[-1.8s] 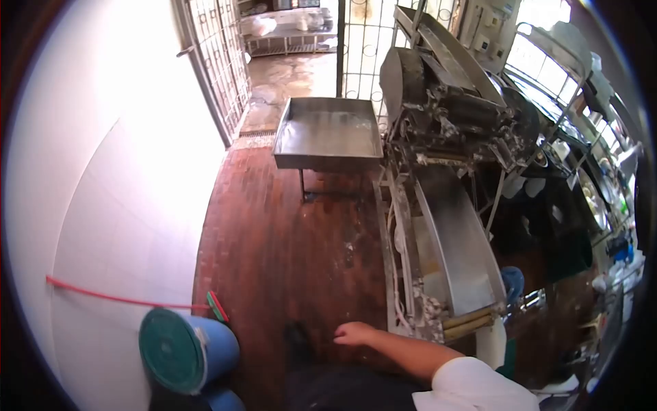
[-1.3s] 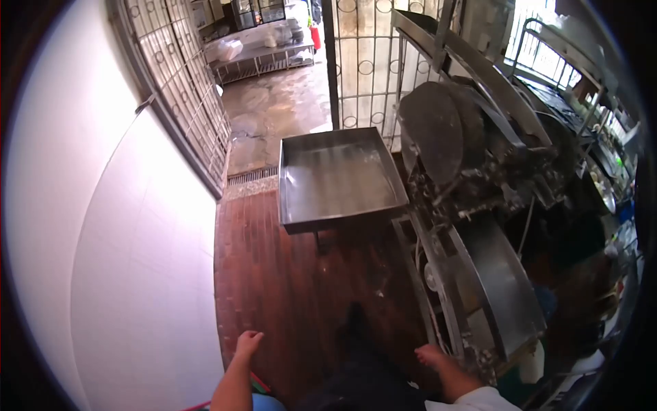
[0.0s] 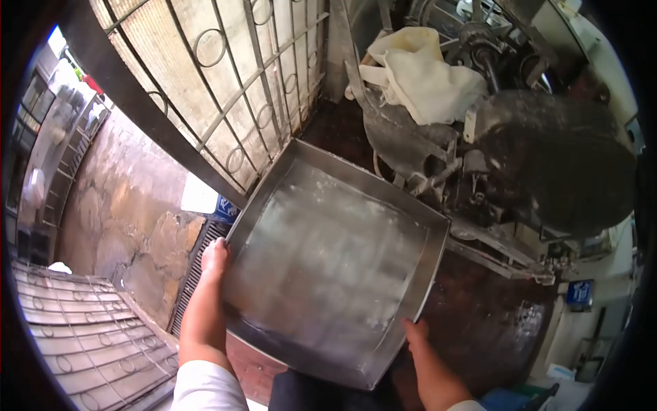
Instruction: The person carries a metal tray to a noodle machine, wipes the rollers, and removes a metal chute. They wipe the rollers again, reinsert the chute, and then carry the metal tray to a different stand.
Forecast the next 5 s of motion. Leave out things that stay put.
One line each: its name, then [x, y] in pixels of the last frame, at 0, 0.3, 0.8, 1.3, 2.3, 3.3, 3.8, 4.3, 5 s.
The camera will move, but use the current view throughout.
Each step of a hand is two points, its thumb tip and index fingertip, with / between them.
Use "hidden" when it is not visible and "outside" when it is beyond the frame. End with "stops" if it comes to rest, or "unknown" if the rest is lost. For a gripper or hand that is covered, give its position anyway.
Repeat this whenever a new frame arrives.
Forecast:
square metal tray: [331, 263] [351, 309] [473, 362] [580, 350] hidden [622, 280] [578, 323] [492, 368] [373, 344]
left hand: [229, 243]/[224, 244] [221, 281]/[211, 287] [379, 331]/[361, 330] [552, 311]/[539, 314] [584, 275]/[582, 276] [576, 258]/[567, 258] [545, 321]/[538, 317] [406, 405]/[396, 400] [276, 404]/[267, 404]
right hand: [404, 319]/[408, 315] [437, 328]/[439, 327] [516, 384]/[519, 383] unknown

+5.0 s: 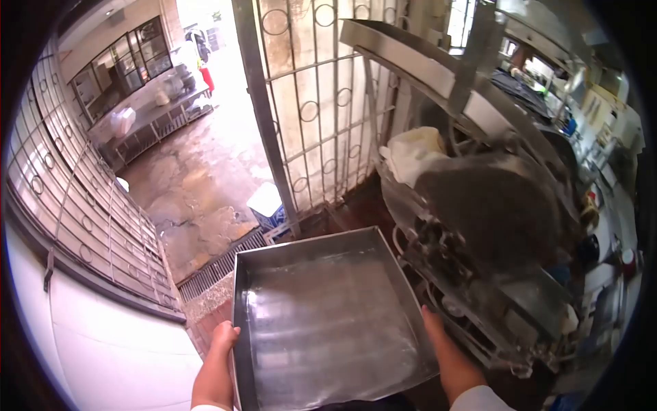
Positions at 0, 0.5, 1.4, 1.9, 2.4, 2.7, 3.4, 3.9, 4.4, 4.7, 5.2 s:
square metal tray: [328, 321] [329, 282] [339, 266] [347, 280] [347, 280] [347, 280] [347, 280] hidden hidden hidden hidden
long metal chute: [534, 298] [534, 298] [534, 298] [534, 298] [534, 298] [534, 298] [534, 298] [534, 298] [534, 298] [526, 294] [509, 301]
left hand: [238, 327]/[231, 326] [256, 306]/[250, 311] [286, 306]/[271, 296] unknown
right hand: [424, 302]/[425, 312] [407, 254]/[413, 264] [404, 292]/[410, 291] unknown

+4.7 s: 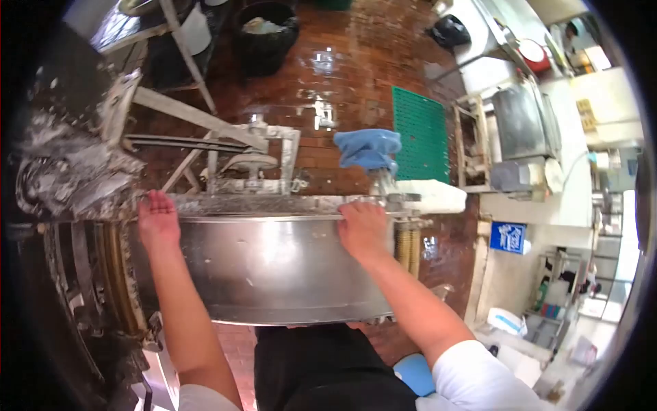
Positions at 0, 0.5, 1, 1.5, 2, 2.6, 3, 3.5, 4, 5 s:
long metal chute: [272, 269] [266, 264] [229, 252] stops
brass cutter roller assembly: [115, 277] [115, 277] [115, 277] [117, 283] [198, 297] [301, 280] [300, 276] [296, 277] [294, 277] [305, 279]
left hand: [138, 201]/[149, 193] [145, 200]/[151, 196] [223, 311]/[230, 303] [208, 368]/[214, 364] [220, 372]/[224, 367] [271, 331]/[253, 301] [278, 319]/[266, 287] [276, 228]/[277, 226] [269, 295]/[262, 276] [297, 247]/[271, 236]
right hand: [345, 219]/[346, 211] [344, 221]/[343, 210] [290, 220]/[298, 207] [133, 232]/[122, 244] [229, 228]/[202, 243] [331, 228]/[299, 235] [330, 225]/[297, 233] [325, 222]/[294, 230] [324, 221]/[291, 235] [328, 318]/[327, 309]

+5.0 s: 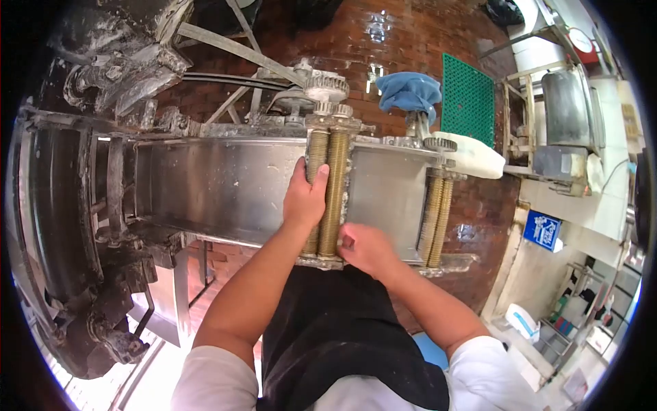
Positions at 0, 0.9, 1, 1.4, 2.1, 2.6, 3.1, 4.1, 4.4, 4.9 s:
brass cutter roller assembly: [325, 193] [327, 192] [326, 192] [324, 196] [312, 204] [297, 194] [296, 193] [291, 195] [288, 195] [283, 191]
left hand: [324, 166]/[302, 157] [323, 166]/[302, 157] [323, 166]/[304, 157] [317, 155]/[335, 164] [305, 162]/[337, 180] [289, 150]/[316, 165] [279, 149]/[308, 162] [276, 153]/[272, 155] [279, 165]/[259, 151] [272, 239]/[255, 198]
right hand: [344, 247]/[345, 237] [356, 171]/[357, 169] [358, 154]/[359, 156] [353, 143]/[333, 157] [323, 158]/[333, 184] [291, 158]/[314, 175] [274, 231]/[299, 232] [297, 231]/[295, 227] [325, 195]/[331, 191] [274, 267]/[282, 249]

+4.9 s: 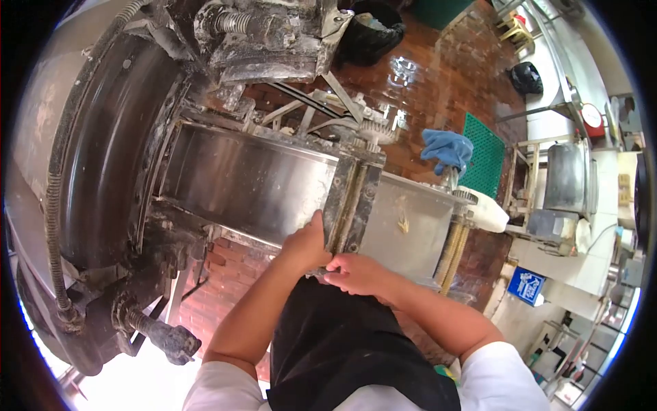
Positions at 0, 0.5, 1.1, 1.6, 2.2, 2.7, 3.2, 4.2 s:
brass cutter roller assembly: [349, 211] [346, 211] [349, 210] [348, 209] [360, 217] [389, 227] [397, 230] [401, 230]
left hand: [328, 251]/[316, 211] [333, 240]/[317, 221] [341, 229]/[325, 201] [342, 240]/[326, 214] [349, 171]/[370, 180] [390, 195]/[393, 199] [394, 184]/[403, 194] [412, 209]/[405, 212]
right hand: [329, 277]/[334, 262] [322, 277]/[330, 271] [356, 241]/[362, 236] [354, 235]/[362, 221] [350, 194]/[383, 189] [405, 203]/[396, 199] [427, 207]/[404, 208] [430, 196]/[409, 197]

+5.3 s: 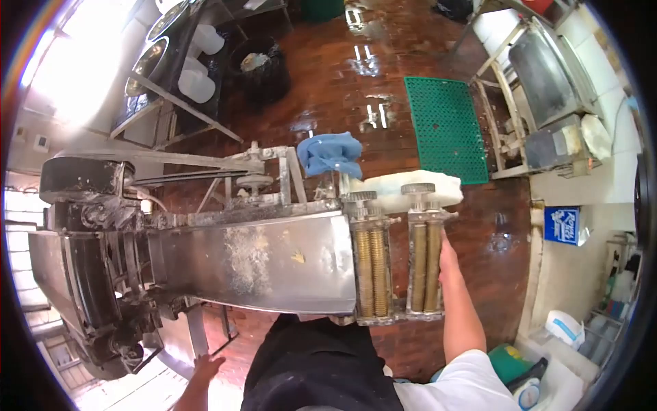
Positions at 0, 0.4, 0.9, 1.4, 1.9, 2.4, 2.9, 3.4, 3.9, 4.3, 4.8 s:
long metal chute: [257, 262] [257, 262] [250, 259] [260, 246] [257, 233] [296, 254] [293, 248] [298, 245] [276, 246] [266, 257] [254, 254]
left hand: [226, 358]/[213, 355] [246, 355]/[244, 357] [215, 299]/[229, 303] [209, 309]/[214, 302] [206, 286]/[214, 274] [226, 250]/[241, 231] [232, 309]/[250, 295] [238, 309]/[240, 305] [213, 294]/[214, 294] [198, 289]/[199, 287] [206, 313]/[213, 311]
right hand: [444, 228]/[427, 236] [437, 227]/[420, 232] [309, 224]/[307, 207] [210, 254]/[209, 241] unknown

